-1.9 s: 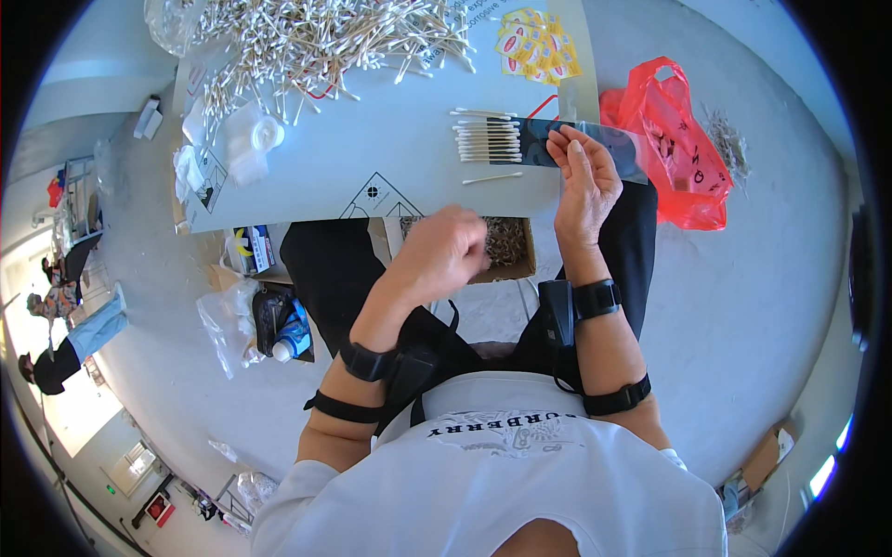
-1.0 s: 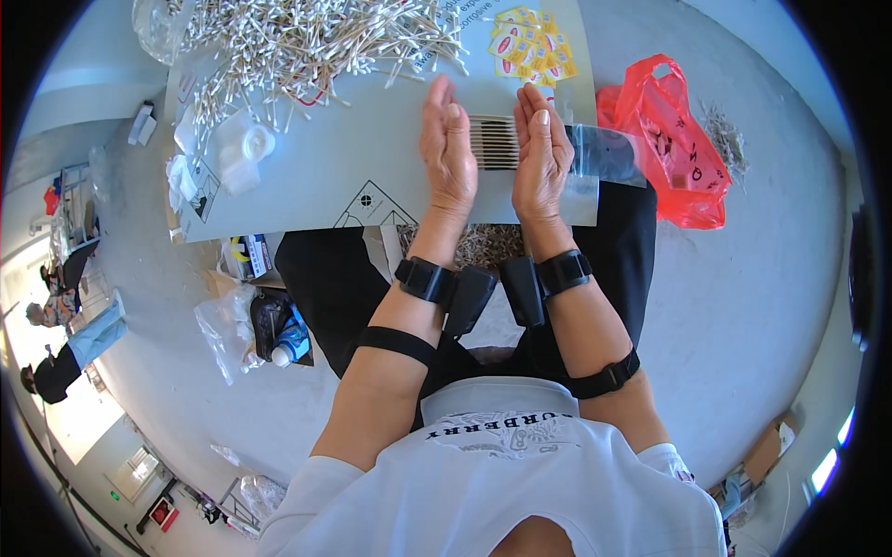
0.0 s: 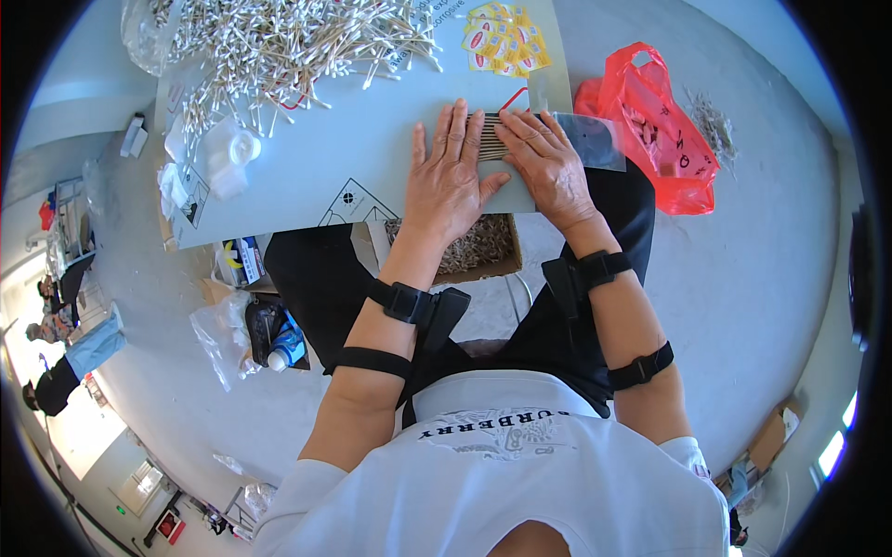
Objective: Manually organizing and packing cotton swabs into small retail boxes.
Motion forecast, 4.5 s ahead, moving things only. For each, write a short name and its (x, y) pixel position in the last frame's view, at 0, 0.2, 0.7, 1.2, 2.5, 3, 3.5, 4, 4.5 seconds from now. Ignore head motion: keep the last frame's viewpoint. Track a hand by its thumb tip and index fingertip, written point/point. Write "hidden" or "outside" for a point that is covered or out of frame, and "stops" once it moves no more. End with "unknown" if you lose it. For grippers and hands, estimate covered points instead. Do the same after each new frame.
bunch of cotton swabs: (488, 136) (492, 137) (505, 131) (526, 136) (544, 139) (543, 136) (559, 137) (545, 140) (545, 139)
small clear plastic bag: (591, 141) (591, 141) (593, 139) (574, 137) hidden (572, 139) (578, 141) (568, 140) (568, 140)
left hand: (504, 175)/(477, 112) (505, 175)/(482, 113) (525, 168)/(492, 108) (548, 171)/(509, 113) (552, 179)/(541, 116) (526, 111)/(495, 72) (546, 114)/(525, 73) (469, 60)/(461, 33) (451, 60)/(436, 49)
right hand: (510, 159)/(501, 127) (512, 159)/(501, 131) (547, 146)/(552, 146) (557, 138)/(562, 142) (550, 136)/(557, 141) (598, 125)/(589, 122) (581, 125)/(573, 124) (570, 140)/(571, 134) (571, 138)/(574, 142)

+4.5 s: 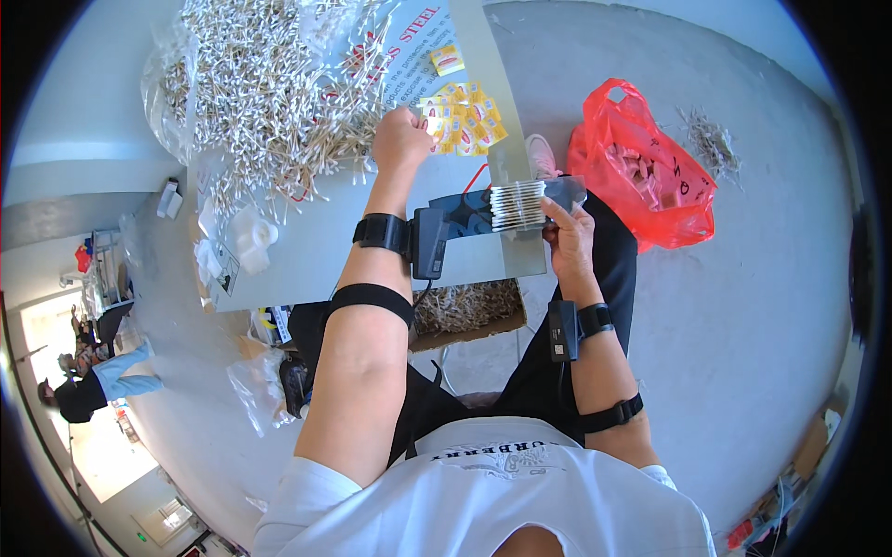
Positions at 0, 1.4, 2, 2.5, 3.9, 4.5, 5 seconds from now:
yellow paper label: (428, 127) (512, 207) (525, 205) stops
left hand: (431, 138)/(417, 130) (499, 208)/(489, 212) (506, 199)/(494, 206) (526, 236)/(481, 187) (361, 181)/(357, 154) (380, 177)/(359, 146) (384, 226)/(368, 201)
right hand: (543, 198)/(548, 200) (538, 195)/(543, 196) (549, 187)/(548, 192) (547, 172)/(542, 178) (447, 201)/(451, 192) (416, 155)/(428, 151) (435, 212)/(437, 210)

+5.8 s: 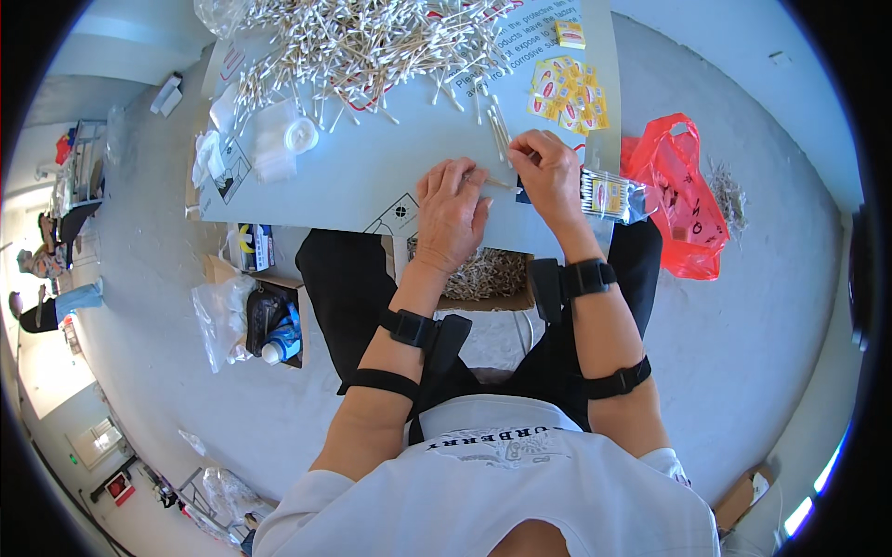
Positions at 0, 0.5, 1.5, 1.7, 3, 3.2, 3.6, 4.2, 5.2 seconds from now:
left hand: (483, 204)/(483, 174) (488, 192)/(482, 147) (513, 209)/(494, 152) (512, 209)/(490, 155) (427, 116)/(419, 112) (413, 136)/(409, 132) (417, 155)/(417, 149) (475, 125)/(472, 120) (443, 104)/(432, 95)
right hand: (508, 156)/(517, 152) (511, 163)/(518, 158) (506, 165)/(513, 164) (477, 123)/(496, 124) (495, 95)/(501, 97) (504, 119)/(514, 114) (496, 205)/(500, 181) stops

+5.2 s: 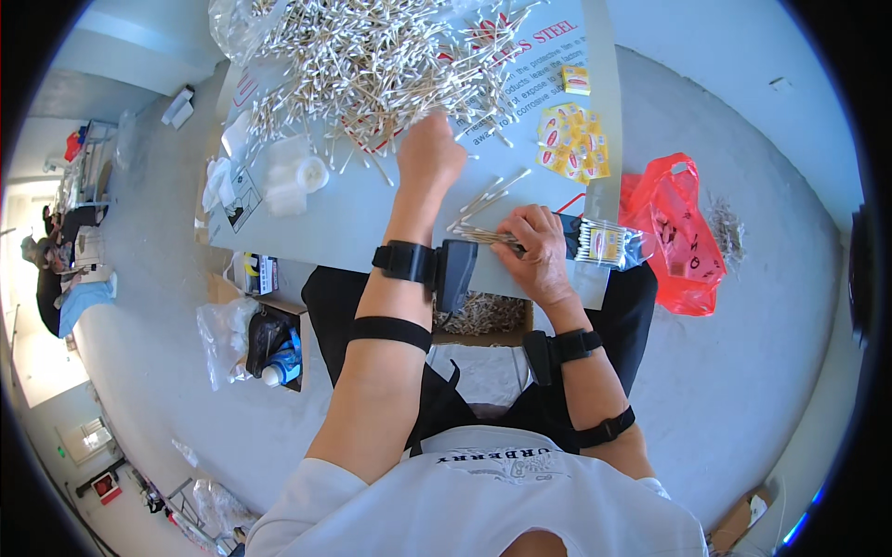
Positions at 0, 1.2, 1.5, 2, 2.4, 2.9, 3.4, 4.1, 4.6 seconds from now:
bunch of cotton swabs: (486, 235) (492, 236) (492, 236) (509, 214) (498, 215) (501, 216) (508, 223) (506, 230) (512, 225)
left hand: (453, 147)/(443, 137) (435, 156)/(436, 151) (471, 190)/(467, 157) (526, 228)/(505, 172) (453, 187)/(435, 157) (477, 187)/(478, 177) (480, 213)/(489, 198) (485, 177)/(484, 153) (501, 207)/(504, 190)
right hand: (501, 249)/(507, 232) (486, 157)/(475, 150) (512, 171)/(503, 169) (544, 191)/(539, 178) (557, 184)/(547, 164) (519, 182)/(521, 176) (519, 158)/(518, 156) (546, 184)/(532, 168) (564, 204)/(558, 193)

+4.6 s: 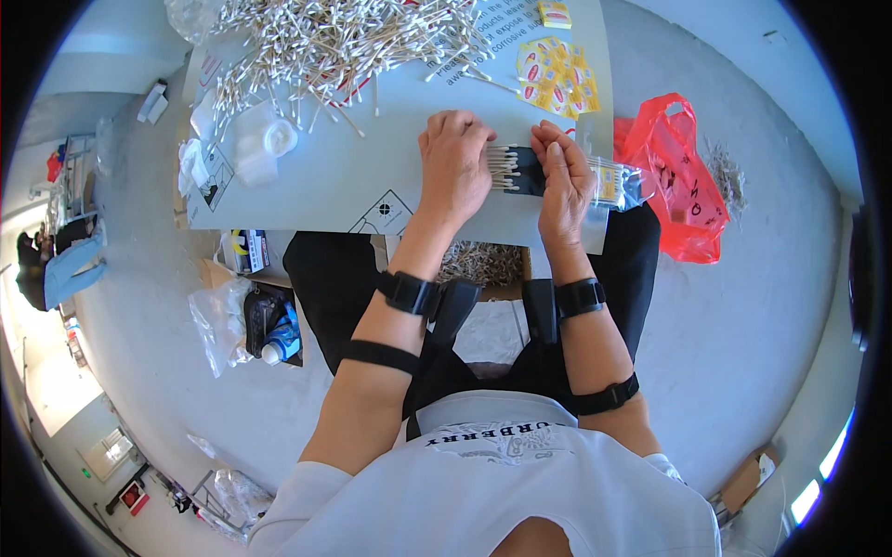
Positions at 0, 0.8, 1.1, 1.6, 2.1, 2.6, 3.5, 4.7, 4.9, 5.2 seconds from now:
left hand: (482, 151)/(483, 132) (503, 205)/(482, 147) (505, 205)/(479, 147) (472, 155)/(438, 120) (499, 181)/(489, 125) unknown
right hand: (550, 142)/(543, 131) (517, 177)/(520, 170) (517, 191)/(517, 187) (532, 164)/(533, 136) (533, 176)/(529, 154) (526, 192)/(530, 180) (539, 185)/(545, 168) (530, 188)/(527, 179) stops

